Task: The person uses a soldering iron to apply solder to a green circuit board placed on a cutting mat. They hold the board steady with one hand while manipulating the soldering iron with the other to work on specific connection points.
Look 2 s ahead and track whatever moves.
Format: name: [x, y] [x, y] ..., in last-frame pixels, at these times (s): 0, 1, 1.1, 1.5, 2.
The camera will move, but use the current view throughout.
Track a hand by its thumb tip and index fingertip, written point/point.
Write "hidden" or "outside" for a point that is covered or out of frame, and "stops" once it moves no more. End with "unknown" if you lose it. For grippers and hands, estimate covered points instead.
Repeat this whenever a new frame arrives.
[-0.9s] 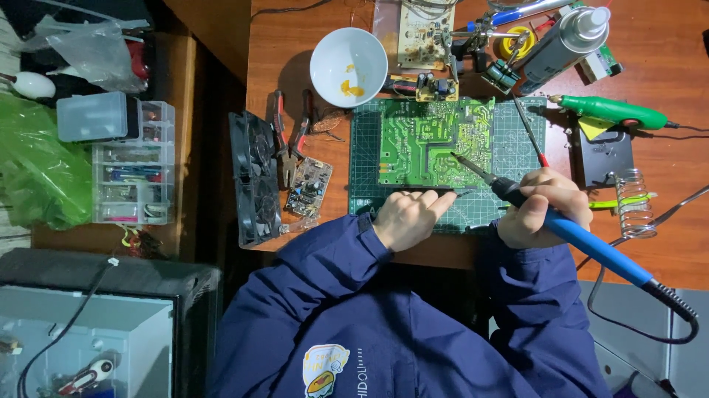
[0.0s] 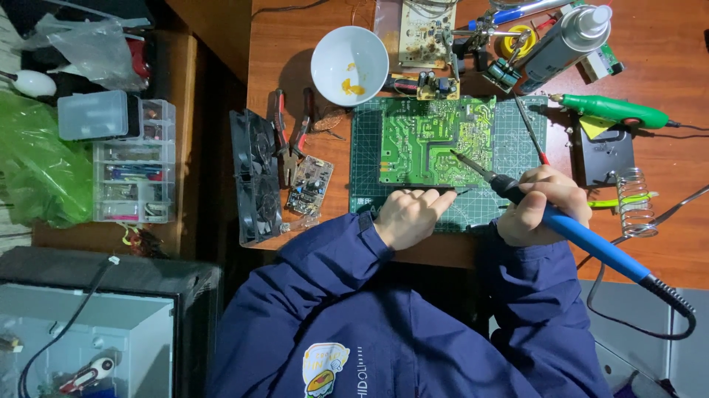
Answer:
blue-handled soldering iron: [565, 226] [571, 220] [569, 218] [571, 213] [569, 207]
short thin piece of solder wire: [464, 192] [443, 190] [435, 168] [433, 158] [431, 160]
left hand: [434, 199]/[453, 192] [419, 194]/[427, 186] [414, 178]/[419, 166] [414, 169]/[418, 158] [415, 168]/[418, 162]
right hand: [539, 194]/[534, 191] [551, 190]/[546, 187] [550, 190]/[547, 187] [551, 185]/[548, 183] [546, 173]/[541, 178]

